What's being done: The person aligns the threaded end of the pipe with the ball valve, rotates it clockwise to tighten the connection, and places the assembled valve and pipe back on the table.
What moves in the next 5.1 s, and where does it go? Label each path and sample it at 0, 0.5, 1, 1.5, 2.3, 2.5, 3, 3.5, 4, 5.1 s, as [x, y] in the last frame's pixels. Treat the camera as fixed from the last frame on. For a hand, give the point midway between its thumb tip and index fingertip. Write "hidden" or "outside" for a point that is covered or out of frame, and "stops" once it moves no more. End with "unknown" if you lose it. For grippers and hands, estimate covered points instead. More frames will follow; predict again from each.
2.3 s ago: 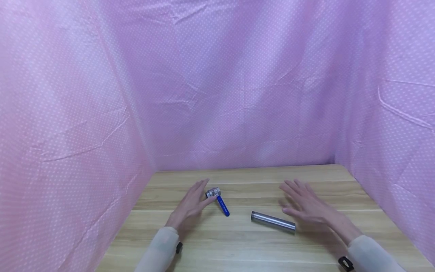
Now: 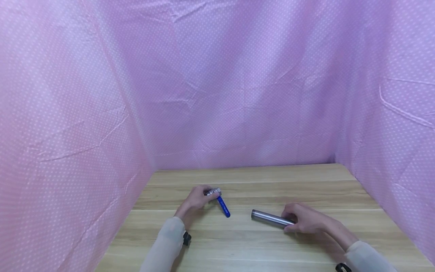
metal ball valve with blue handle: [215, 194] [215, 193] [215, 190] [217, 186] [224, 183] [225, 182] [228, 181] [229, 181] [233, 181] [234, 183]
threaded steel pipe: [274, 220] [274, 217] [273, 212] [273, 204] [272, 183] [274, 180] [275, 177] stops
left hand: [215, 194] [215, 194] [215, 191] [218, 184] [223, 183] [224, 182] [227, 182] [229, 183] [232, 184] [235, 187]
right hand: [283, 230] [283, 225] [281, 216] [281, 206] [286, 186] [288, 184] [290, 179] [297, 180] stops

